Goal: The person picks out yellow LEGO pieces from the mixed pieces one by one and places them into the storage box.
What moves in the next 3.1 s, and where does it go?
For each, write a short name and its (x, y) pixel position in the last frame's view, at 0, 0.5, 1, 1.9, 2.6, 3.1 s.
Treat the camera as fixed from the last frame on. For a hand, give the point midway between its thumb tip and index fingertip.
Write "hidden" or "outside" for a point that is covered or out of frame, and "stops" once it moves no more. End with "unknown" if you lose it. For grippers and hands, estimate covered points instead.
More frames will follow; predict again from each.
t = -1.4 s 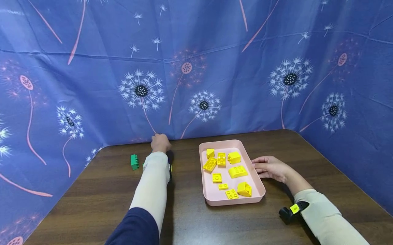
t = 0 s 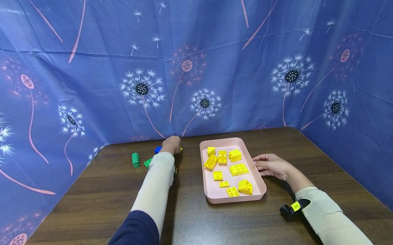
yellow LEGO piece: (181, 148) (182, 145) (185, 141) (201, 141) (226, 170) (221, 190)
left hand: (181, 151) (184, 147) (189, 143) (208, 143) (232, 176) (224, 195)

